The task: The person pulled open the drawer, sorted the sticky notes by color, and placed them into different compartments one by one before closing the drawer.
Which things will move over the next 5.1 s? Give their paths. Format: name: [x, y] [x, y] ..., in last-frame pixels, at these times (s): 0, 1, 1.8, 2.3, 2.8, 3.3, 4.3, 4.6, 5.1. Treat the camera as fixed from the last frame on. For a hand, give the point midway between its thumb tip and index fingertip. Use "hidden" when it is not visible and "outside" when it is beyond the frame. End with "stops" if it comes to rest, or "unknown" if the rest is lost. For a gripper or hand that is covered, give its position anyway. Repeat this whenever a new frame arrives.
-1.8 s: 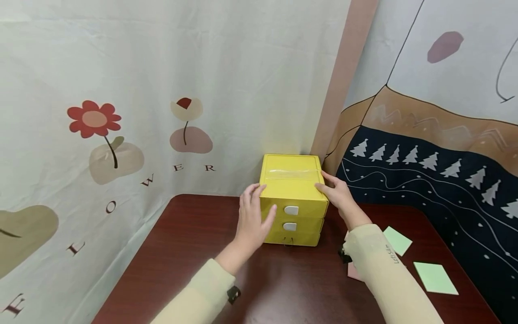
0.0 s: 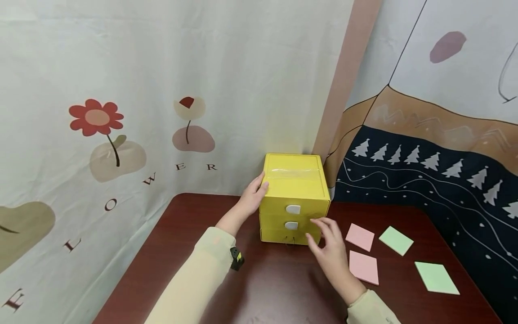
yellow lower drawer with white handle: [292, 225] [287, 226] [288, 230] [289, 230] [291, 232] [292, 235] [292, 239] stops
right hand: [303, 227] [283, 226] [283, 232] [283, 237] [284, 241] [284, 245] [283, 252] [284, 254] [284, 256]

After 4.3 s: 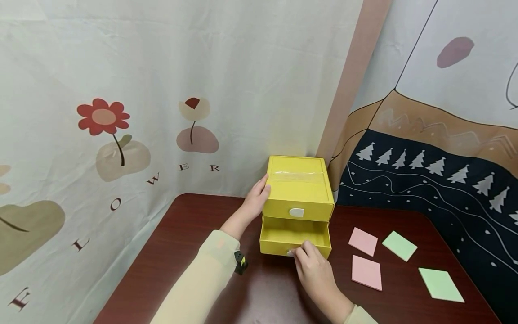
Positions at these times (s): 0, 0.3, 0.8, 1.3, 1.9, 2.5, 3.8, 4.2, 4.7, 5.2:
right hand: [286, 255] [287, 256] [287, 259] [287, 259] [300, 250] [341, 235] [356, 273] [358, 272] [364, 266] [362, 263]

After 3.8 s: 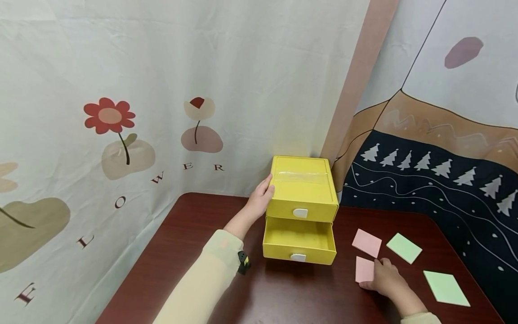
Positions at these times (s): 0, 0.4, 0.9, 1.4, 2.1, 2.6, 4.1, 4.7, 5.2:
pink sticky note pad with white printed back: [367, 272] [368, 272] [370, 271] [365, 266] [359, 247] [357, 240] [323, 241] [314, 236] [311, 235]
right hand: [360, 274] [362, 274] [368, 268] [366, 265] [358, 251] [356, 249] [324, 250] [314, 243] [313, 242]

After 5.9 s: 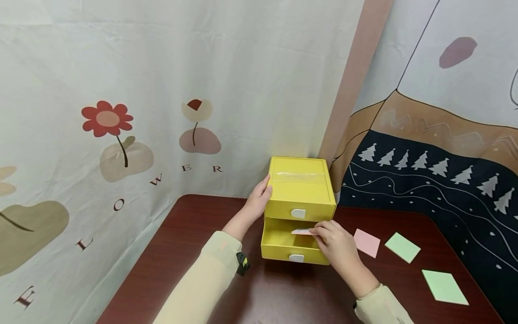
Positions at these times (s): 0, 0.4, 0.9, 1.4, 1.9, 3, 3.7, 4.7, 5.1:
right hand: [304, 236] [303, 235] [303, 236] [301, 238] [301, 236] [348, 233] [357, 239] stops

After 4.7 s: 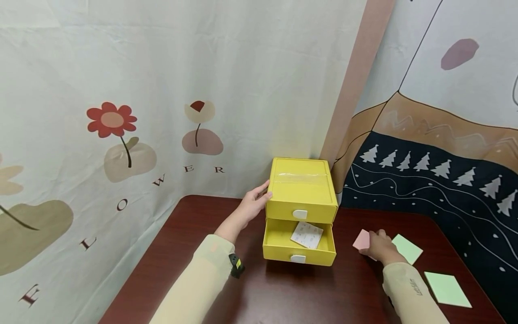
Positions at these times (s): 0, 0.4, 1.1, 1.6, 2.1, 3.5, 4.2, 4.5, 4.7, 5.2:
pink sticky note pad: [363, 241] [364, 242] [362, 242] [364, 242] [363, 240] [351, 232] [338, 240] [328, 238] [322, 238] [310, 236]
right hand: [360, 244] [359, 241] [362, 238] [361, 245] [363, 246] [352, 241] [338, 250] [327, 249] [321, 247] [310, 244]

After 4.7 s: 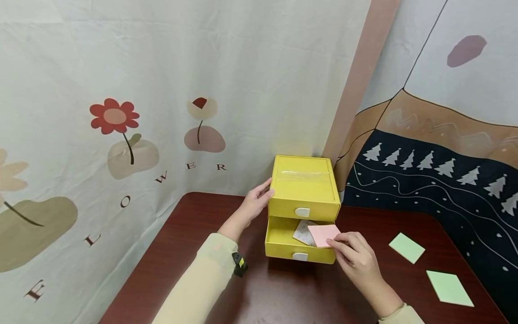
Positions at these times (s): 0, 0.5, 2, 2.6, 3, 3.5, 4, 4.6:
pink sticky note pad: [325, 236] [313, 234] [291, 232] stops
right hand: [324, 246] [312, 242] [288, 237] [288, 238] [287, 235] [289, 246] [299, 251] [299, 244]

